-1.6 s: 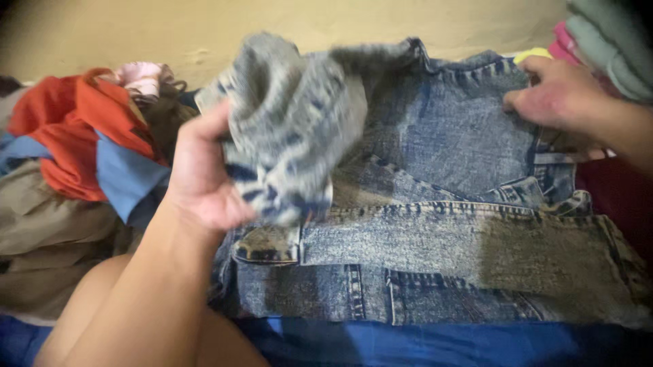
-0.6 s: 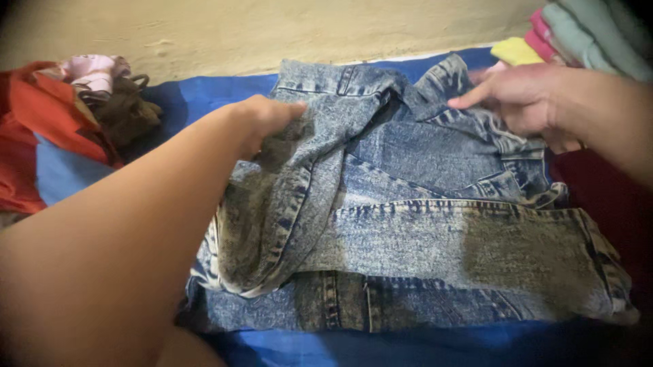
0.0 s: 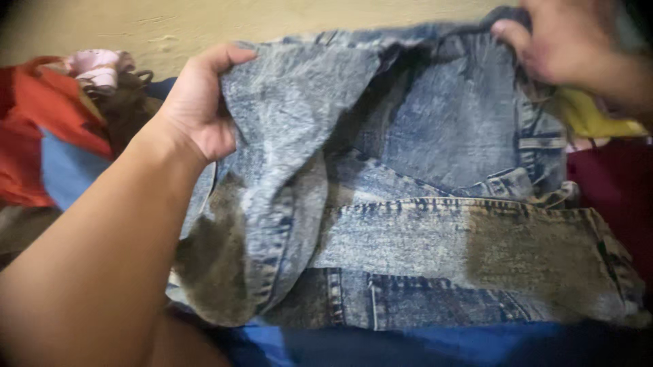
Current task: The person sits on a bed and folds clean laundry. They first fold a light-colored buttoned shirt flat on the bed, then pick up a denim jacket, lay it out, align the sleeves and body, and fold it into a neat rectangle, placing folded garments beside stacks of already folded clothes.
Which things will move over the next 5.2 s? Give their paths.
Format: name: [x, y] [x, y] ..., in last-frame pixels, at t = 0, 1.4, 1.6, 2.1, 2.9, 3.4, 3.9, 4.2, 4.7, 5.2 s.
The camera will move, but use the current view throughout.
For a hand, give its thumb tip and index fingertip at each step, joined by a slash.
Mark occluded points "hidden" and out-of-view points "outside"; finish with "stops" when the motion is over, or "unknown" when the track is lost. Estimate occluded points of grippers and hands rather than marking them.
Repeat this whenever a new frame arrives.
acid-wash denim jacket: [388, 183] [375, 220] [372, 221] [376, 214] [370, 216] [355, 221] [373, 226] [373, 254] [376, 231] [376, 229]
left hand: [253, 54]/[280, 61] [242, 138]/[237, 151] [243, 155]/[206, 153] [268, 114]/[240, 106] [346, 132]/[328, 106] [251, 180]/[241, 155] [246, 176]/[253, 153] [178, 53]/[276, 125] [340, 220]/[297, 166] [355, 206]/[314, 187]
right hand: [488, 28]/[508, 12] [507, 163]/[476, 147] [489, 240]/[435, 184] [470, 138]/[475, 124] [406, 137]/[410, 113] [349, 205]/[331, 173] outside/[266, 353] [346, 212]/[337, 223] [503, 144]/[485, 138] [423, 197]/[412, 142]

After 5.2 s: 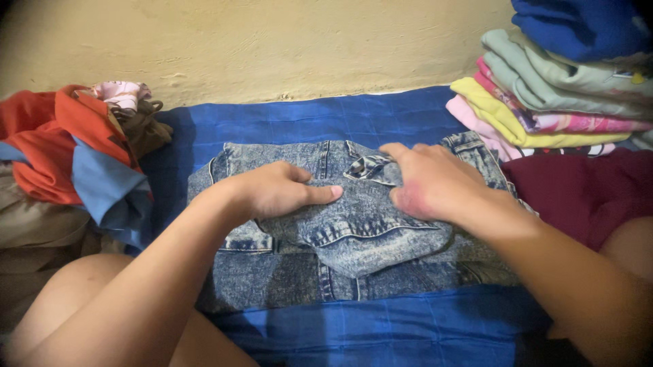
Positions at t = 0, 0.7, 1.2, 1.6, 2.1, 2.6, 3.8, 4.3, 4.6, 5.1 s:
acid-wash denim jacket: [357, 219] [363, 223] [366, 220] [367, 217] [368, 218] [368, 217] [365, 213] [351, 198] [356, 184] [324, 175]
left hand: [341, 194]/[306, 185] [294, 161]/[279, 178] [398, 180]/[354, 139] [349, 200]/[371, 147] [345, 235]/[392, 178] [319, 175]/[291, 166] [396, 208]/[369, 166] [397, 284]/[367, 168] [410, 274]/[360, 161] [442, 252]/[423, 215]
right hand: [395, 194]/[387, 151] [473, 165]/[469, 152] [500, 138]/[486, 140] [531, 126]/[523, 117] [511, 178]/[512, 167] [391, 193]/[396, 169] [446, 292]/[462, 212] [434, 162]/[428, 162] [440, 149]/[452, 136] [390, 188]/[358, 132]

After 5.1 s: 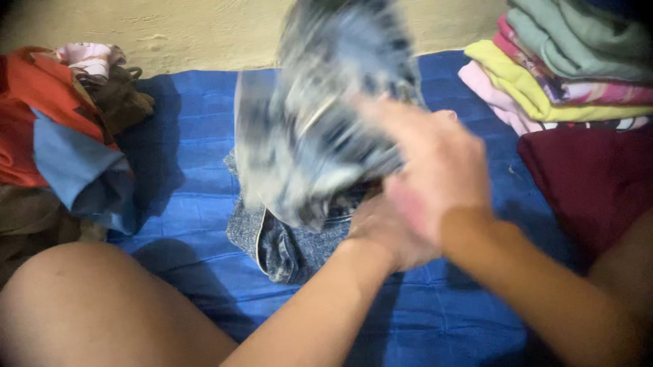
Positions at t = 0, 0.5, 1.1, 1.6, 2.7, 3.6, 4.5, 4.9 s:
acid-wash denim jacket: [326, 153] [318, 175] [312, 173] [319, 169] [338, 167] [350, 158] [338, 158] [342, 161]
left hand: [455, 238]/[433, 197] [417, 243]/[405, 205] [449, 275]/[432, 268] [355, 150]/[304, 119] [195, 145]/[221, 162] [272, 147]/[257, 138] [337, 157]/[324, 128] [344, 159]/[329, 130]
right hand: [402, 169]/[367, 103] [313, 241]/[258, 193] [368, 140]/[351, 160] [363, 133]/[348, 157] [384, 253]/[353, 215] [400, 123]/[415, 111] [344, 150]/[342, 117] [345, 153]/[342, 118]

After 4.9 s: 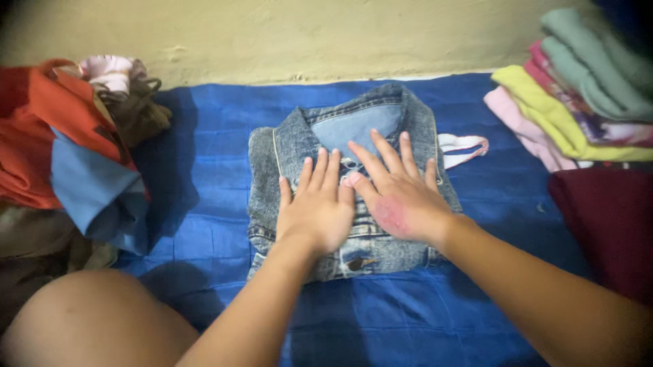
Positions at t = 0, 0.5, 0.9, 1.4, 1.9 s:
acid-wash denim jacket: [347, 183] [348, 180] [348, 178] [355, 191] [479, 125]
left hand: [349, 182]/[333, 149] [288, 177]/[238, 193] [289, 181]/[239, 197] [293, 197]/[331, 197] [382, 154]/[445, 130]
right hand: [350, 177]/[348, 138] [371, 202]/[393, 150] [374, 203]/[394, 152] [454, 211]/[444, 212] outside/[562, 93]

